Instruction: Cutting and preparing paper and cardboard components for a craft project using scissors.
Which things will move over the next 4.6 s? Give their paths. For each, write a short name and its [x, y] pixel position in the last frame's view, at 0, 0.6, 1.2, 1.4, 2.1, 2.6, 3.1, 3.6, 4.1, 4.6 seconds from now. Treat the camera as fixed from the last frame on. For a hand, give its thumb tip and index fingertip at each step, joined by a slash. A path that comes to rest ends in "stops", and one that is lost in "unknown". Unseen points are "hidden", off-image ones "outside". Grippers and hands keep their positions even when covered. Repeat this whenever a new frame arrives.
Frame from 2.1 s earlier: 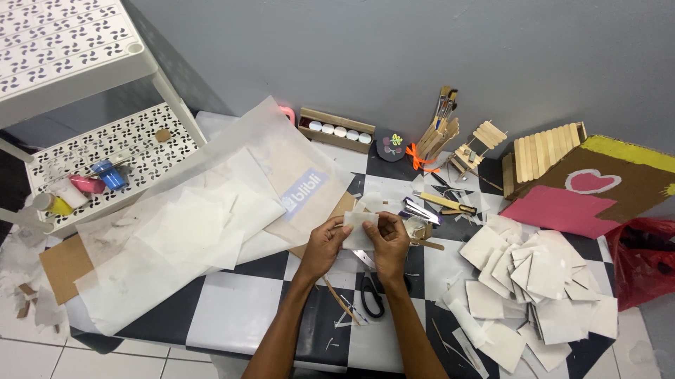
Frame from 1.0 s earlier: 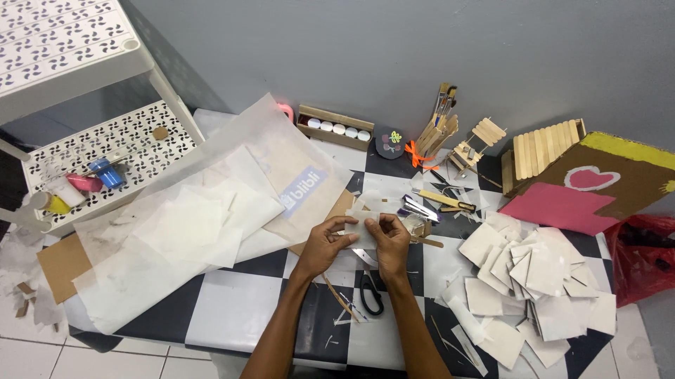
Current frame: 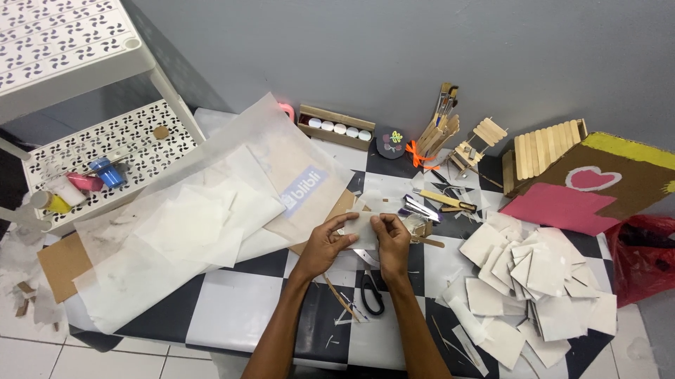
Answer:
left hand: [352, 235]/[353, 212] [348, 232]/[347, 207] [349, 232]/[348, 207] [352, 236]/[352, 211] [354, 239]/[357, 215] [350, 233]/[347, 207] [352, 236]/[348, 207] [350, 234]/[342, 206] [357, 244]/[354, 213] [350, 233]/[322, 189]
right hand: [373, 217]/[374, 219] [366, 227]/[366, 226] [365, 231]/[368, 231] [372, 224]/[372, 225] [374, 219]/[374, 222] [363, 237]/[368, 227] [367, 239]/[371, 228] [368, 239]/[372, 228] [376, 224]/[383, 211] [360, 237]/[376, 210]

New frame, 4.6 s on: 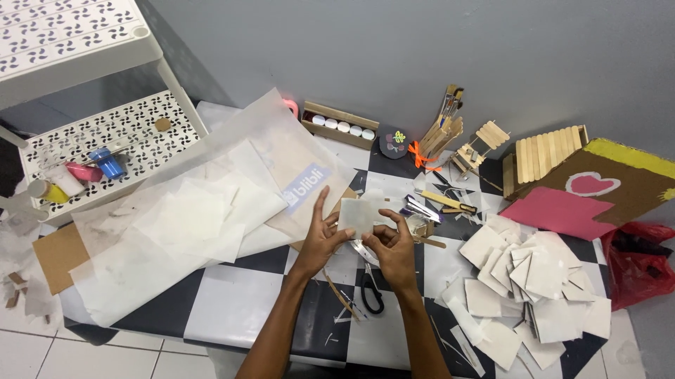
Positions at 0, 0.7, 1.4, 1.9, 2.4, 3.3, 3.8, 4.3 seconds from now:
small white paper-covered square: [356, 218] [345, 213] [338, 209] [351, 201] [362, 204] [365, 212] [368, 215] [369, 217]
black-handled scissors: [370, 275] [374, 270] [365, 256] [373, 252] [382, 256] stops
left hand: [352, 232]/[325, 187] [354, 228]/[356, 215] [350, 224]/[348, 208] [365, 218]/[365, 203] [377, 221]/[377, 204] [379, 230]/[380, 216] [382, 233]/[382, 218] [382, 234]/[383, 221]
right hand: [362, 237]/[378, 210] [371, 289]/[383, 255] [353, 282]/[364, 252] [366, 276]/[365, 246] [375, 279]/[372, 248] [377, 282]/[381, 250] [376, 279]/[380, 247] [375, 274]/[378, 246]

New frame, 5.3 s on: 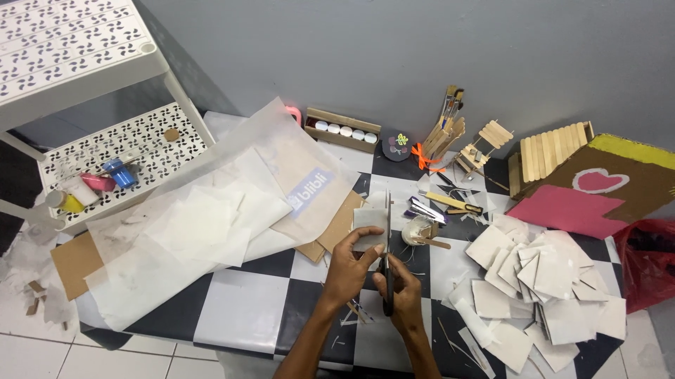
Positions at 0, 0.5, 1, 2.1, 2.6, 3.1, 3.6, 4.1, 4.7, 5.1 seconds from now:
small white paper-covered square: [369, 228] [368, 231] [361, 233] [329, 229] [329, 232] [330, 229] [352, 224] [370, 242] stops
left hand: [382, 244]/[384, 232] [379, 249]/[381, 235] [372, 252]/[373, 238] [332, 235]/[314, 211] [330, 239]/[310, 212] [326, 230]/[312, 208] [345, 216]/[349, 215] [358, 229]/[369, 227] [361, 229]/[373, 227] [367, 240]/[357, 219]
right hand: [374, 274]/[380, 250] [374, 274]/[377, 251] [367, 275]/[373, 253] [382, 275]/[369, 264] unknown

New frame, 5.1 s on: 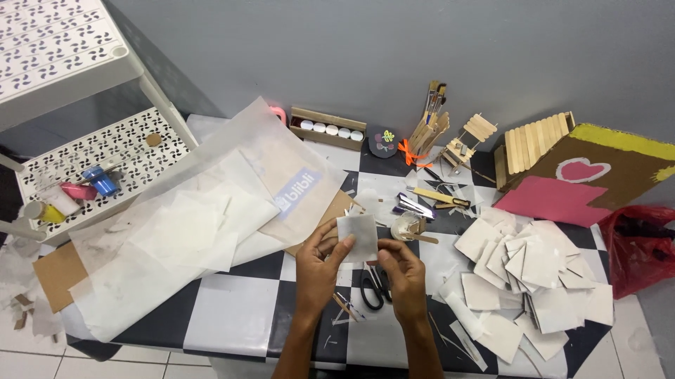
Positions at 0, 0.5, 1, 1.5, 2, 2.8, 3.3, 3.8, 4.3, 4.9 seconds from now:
small white paper-covered square: [358, 238] [357, 237] [345, 261] [355, 264] [359, 255] [409, 268] [425, 275] [507, 269] [539, 256] [539, 261]
left hand: [353, 238]/[343, 218] [360, 255]/[327, 208] [332, 254]/[329, 236] [344, 256]/[345, 256] [338, 246]/[342, 252] [325, 244]/[324, 244] [375, 258]/[383, 257] [464, 277]/[468, 263] [487, 284]/[523, 267] [419, 272]/[419, 268]
right hand: [382, 251]/[374, 243] [374, 254]/[379, 236] [362, 271]/[361, 256] [373, 271]/[370, 259] [373, 271]/[373, 262] [421, 275]/[417, 272] [433, 288]/[438, 274] [501, 287]/[518, 275] [526, 272]/[544, 261] [448, 275]/[437, 273]

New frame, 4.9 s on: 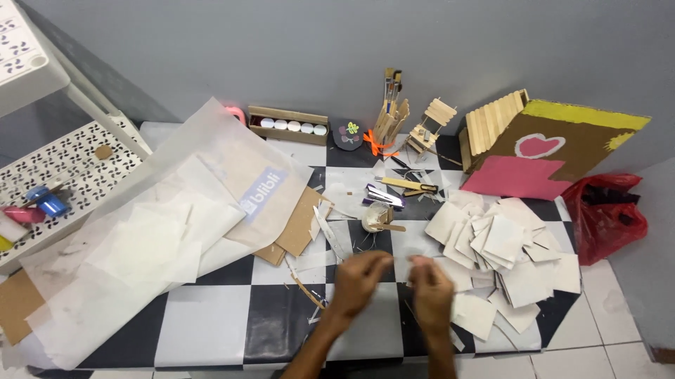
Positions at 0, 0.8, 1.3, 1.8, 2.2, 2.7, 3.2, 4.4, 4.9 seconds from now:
black-handled scissors: [334, 247] [334, 247] [334, 247] [334, 247] [334, 247] [334, 247] [346, 260] [389, 230] [436, 230]
large translucent paper sheet: [166, 223] [149, 236] [126, 230] [125, 238] [118, 251] stops
cardboard panel with blue blibli tape: [258, 189] [262, 193] [263, 183] [281, 166] [213, 221] [259, 223] [257, 178] [276, 259] [319, 188]
left hand: [389, 263]/[390, 260] [228, 234]/[225, 233] [184, 238]/[184, 240] [186, 236]/[184, 235] [205, 239]/[207, 222] [261, 244]/[264, 235] [219, 228]/[220, 213] [301, 206]/[309, 205] [353, 238]/[353, 257]
right hand: [419, 263]/[409, 262] [300, 254]/[295, 243] [316, 230]/[313, 225] [357, 233]/[355, 226] [306, 275]/[304, 269] [317, 246]/[315, 232] [353, 285]/[363, 263] [380, 240]/[393, 218] [417, 236]/[435, 225]

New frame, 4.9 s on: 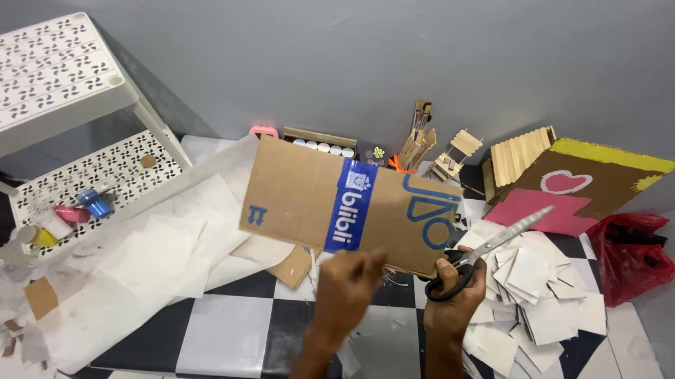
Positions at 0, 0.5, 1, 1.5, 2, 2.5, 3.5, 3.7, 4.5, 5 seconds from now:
black-handled scissors: [471, 256] [467, 263] [455, 265] [399, 282] [399, 278] [409, 284] [459, 291] [452, 287] [365, 296] [355, 297]
cardboard panel with blue blibli tape: [349, 206] [343, 212] [346, 220] [305, 199] [302, 213] [328, 205] [415, 208] [391, 200] [266, 239] [262, 248]
left hand: [385, 257]/[381, 275] [406, 259]/[395, 238] [406, 266]/[390, 231] [382, 231]/[375, 214] [384, 244]/[382, 239] [401, 247]/[399, 249] [454, 260]/[450, 261] [449, 259]/[443, 258] [354, 269]/[347, 253] [345, 278]/[339, 262]
right hand: [442, 260]/[460, 252] [432, 266]/[449, 256] [429, 270]/[432, 246] [386, 310]/[383, 278] [384, 310]/[385, 284] [389, 308]/[394, 292] [432, 309]/[445, 297] [426, 308]/[434, 294] [348, 316]/[354, 303] [342, 309]/[346, 300]

